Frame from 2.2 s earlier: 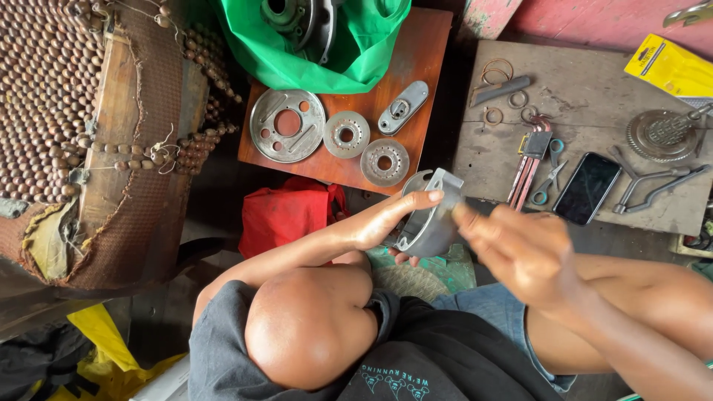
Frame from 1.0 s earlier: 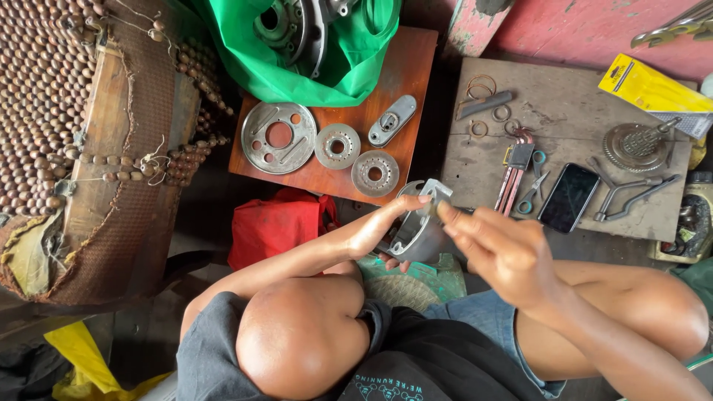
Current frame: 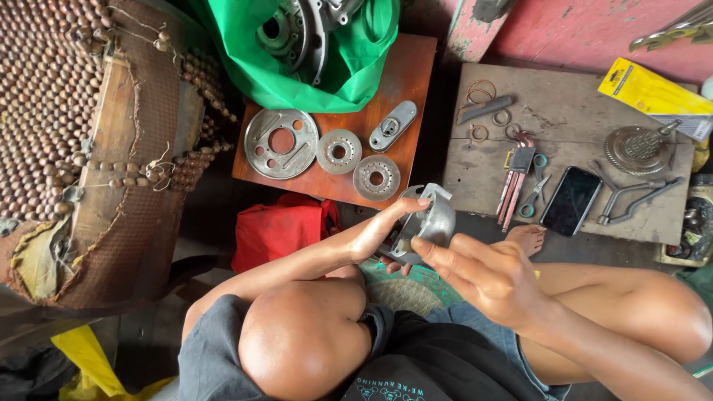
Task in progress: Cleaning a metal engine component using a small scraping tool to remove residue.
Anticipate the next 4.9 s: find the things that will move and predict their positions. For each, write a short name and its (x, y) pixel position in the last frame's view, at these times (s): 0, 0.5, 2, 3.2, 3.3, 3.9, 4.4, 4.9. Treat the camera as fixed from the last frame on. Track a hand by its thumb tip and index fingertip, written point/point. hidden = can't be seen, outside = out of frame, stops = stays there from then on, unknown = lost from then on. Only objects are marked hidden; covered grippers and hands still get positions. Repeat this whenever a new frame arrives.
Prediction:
small yellow-handled wire brush: (437, 256) (457, 235) (435, 248) (439, 247) (459, 225) (448, 243) (445, 243) (453, 226)
left hand: (424, 191)/(417, 257) (428, 193)/(415, 261) (421, 197)/(426, 243) (424, 197)/(420, 241) (424, 196)/(419, 243) (425, 193)/(428, 235) (419, 197)/(433, 222) (418, 193)/(423, 229)
right hand: (441, 254)/(414, 242) (451, 238)/(428, 222) (445, 246)/(415, 231) (444, 248)/(420, 233) (455, 227)/(432, 210) (447, 244)/(427, 232) (448, 242)/(427, 229) (442, 232)/(426, 221)

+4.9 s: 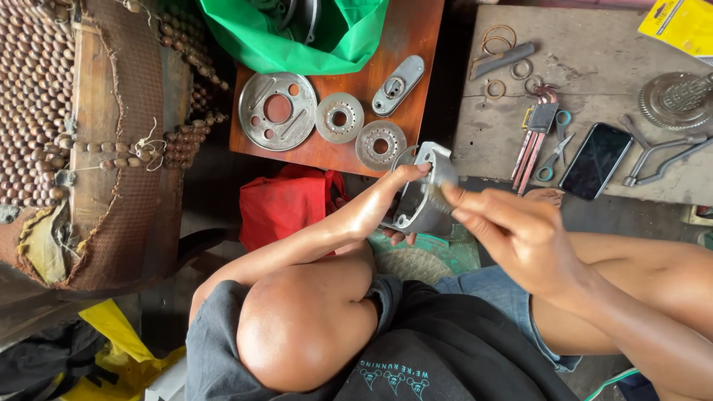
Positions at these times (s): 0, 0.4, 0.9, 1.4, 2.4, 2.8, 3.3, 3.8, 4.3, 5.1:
silver domed metal engine housing: (424, 193) (424, 193) (428, 194) (422, 194) (425, 210) (423, 213) (421, 211) (421, 211) (422, 213) (411, 209)
small yellow-handled wire brush: (463, 207) (470, 194) (448, 230) (446, 226) (472, 210) (471, 195) (470, 194) (471, 196) (473, 209) (466, 209)
left hand: (424, 168)/(431, 206) (426, 169)/(432, 198) (425, 170)/(430, 211) (421, 174)/(429, 210) (439, 203)/(438, 218) (425, 206)/(425, 212) (422, 206)/(426, 207) (424, 210)/(428, 204) (423, 181)/(429, 218) (384, 161)/(435, 243)
right hand: (451, 215)/(432, 203) (469, 192)/(449, 175) (455, 230)/(432, 222) (456, 224)/(430, 210) (471, 209)/(455, 197) (479, 200)/(467, 178) (479, 195)/(467, 176) (480, 203)/(469, 180) (479, 210)/(469, 193) (471, 209)/(452, 194)

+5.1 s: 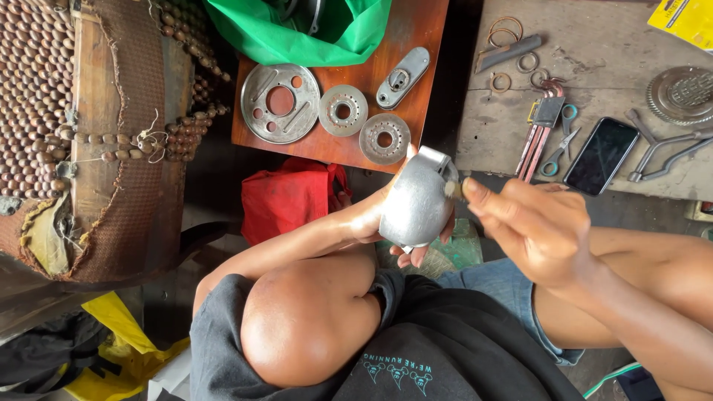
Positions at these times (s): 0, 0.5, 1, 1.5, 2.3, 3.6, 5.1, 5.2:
small yellow-handled wire brush: (475, 202) (475, 214) (462, 255) (453, 261) (474, 239) (478, 223) (452, 254) (475, 227)
left hand: (391, 152)/(441, 236) (390, 154)/(441, 241) (393, 153)/(441, 244) (391, 152)/(441, 244) (393, 160)/(430, 252) (404, 160)/(428, 253) (411, 150)/(435, 223) (410, 145)/(439, 223)
right hand: (480, 201)/(461, 186) (475, 210)/(452, 200) (465, 245)/(421, 243) (456, 256)/(413, 257) (468, 231)/(437, 225) (472, 227)/(442, 209) (455, 246)/(410, 244) (473, 219)/(439, 212)

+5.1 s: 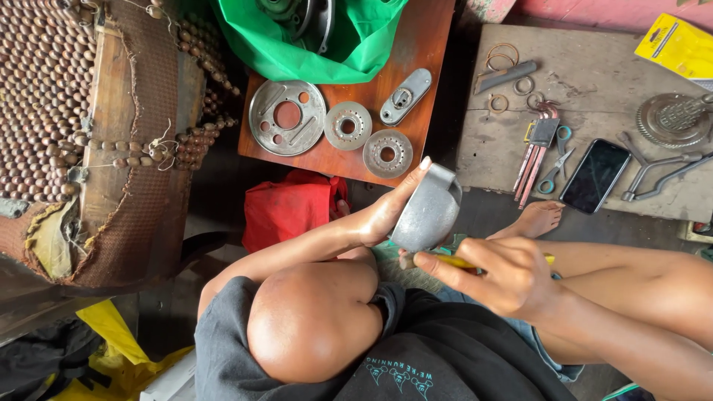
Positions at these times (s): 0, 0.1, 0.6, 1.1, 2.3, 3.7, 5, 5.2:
silver domed metal engine housing: (428, 209) (427, 206) (430, 208) (433, 208) (434, 215) (426, 207) (426, 192) (422, 190)
small yellow-handled wire brush: (455, 262) (476, 237) (475, 210) (465, 252) (462, 247) (466, 217) (447, 211) (455, 201)
left hand: (415, 164)/(437, 234) (414, 159)/(440, 235) (424, 155)/(438, 239) (436, 163)/(431, 231) (440, 174)/(413, 217) (428, 170)/(431, 229) (415, 163)/(439, 214) (414, 160)/(439, 212)
right hand: (457, 254)/(415, 252) (474, 229)/(442, 222) (482, 212)/(469, 195) (450, 249)/(429, 238) (451, 247)/(430, 235) (462, 218)/(438, 201) (446, 212)/(412, 198) (458, 199)/(424, 182)

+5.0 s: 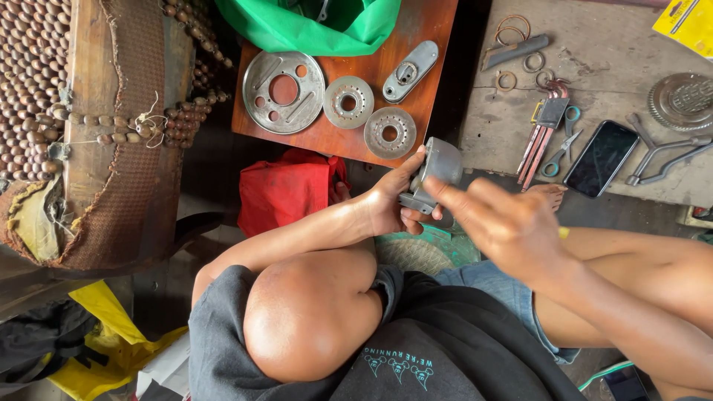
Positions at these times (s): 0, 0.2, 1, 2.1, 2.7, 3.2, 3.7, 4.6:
silver domed metal engine housing: (435, 175) (431, 173) (437, 178) (441, 185) (444, 186) (443, 185) (434, 183) (441, 186)
small yellow-handled wire brush: (461, 197) (470, 186) (478, 185) (480, 176) (495, 164) (488, 173) (469, 180) (470, 198)
left hand: (423, 144)/(448, 199) (423, 141)/(448, 196) (437, 143)/(441, 204) (443, 150)/(450, 210) (448, 152)/(439, 220) (446, 150)/(434, 222) (437, 146)/(439, 209) (444, 152)/(434, 218)
right hand: (460, 198)/(424, 182) (473, 184)/(437, 165) (486, 186)/(456, 169) (484, 180)/(468, 155) (498, 169)/(484, 153) (491, 181)/(476, 154) (466, 187)/(448, 161) (468, 210)/(450, 185)

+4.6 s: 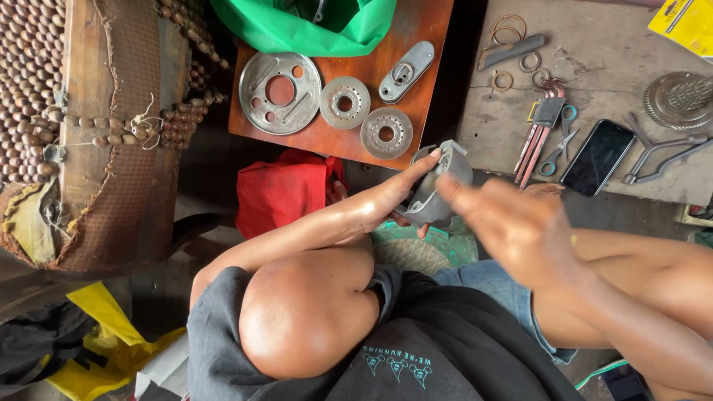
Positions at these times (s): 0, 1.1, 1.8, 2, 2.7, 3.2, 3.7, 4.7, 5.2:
small yellow-handled wire brush: (466, 196) (484, 168) (469, 200) (457, 216) (456, 202) (457, 216) (467, 224) (465, 212) (464, 198)
left hand: (440, 150)/(430, 216) (446, 153)/(430, 219) (446, 157)/(433, 223) (446, 155)/(429, 215) (441, 153)/(434, 220) (438, 153)/(437, 215) (450, 150)/(444, 205) stops
right hand: (464, 207)/(446, 184) (490, 176)/(475, 148) (469, 205)/(453, 188) (457, 214)/(434, 207) (451, 207)/(435, 188) (457, 216)/(426, 200) (450, 220)/(420, 210) (461, 214)/(429, 197) (458, 205)/(428, 188)

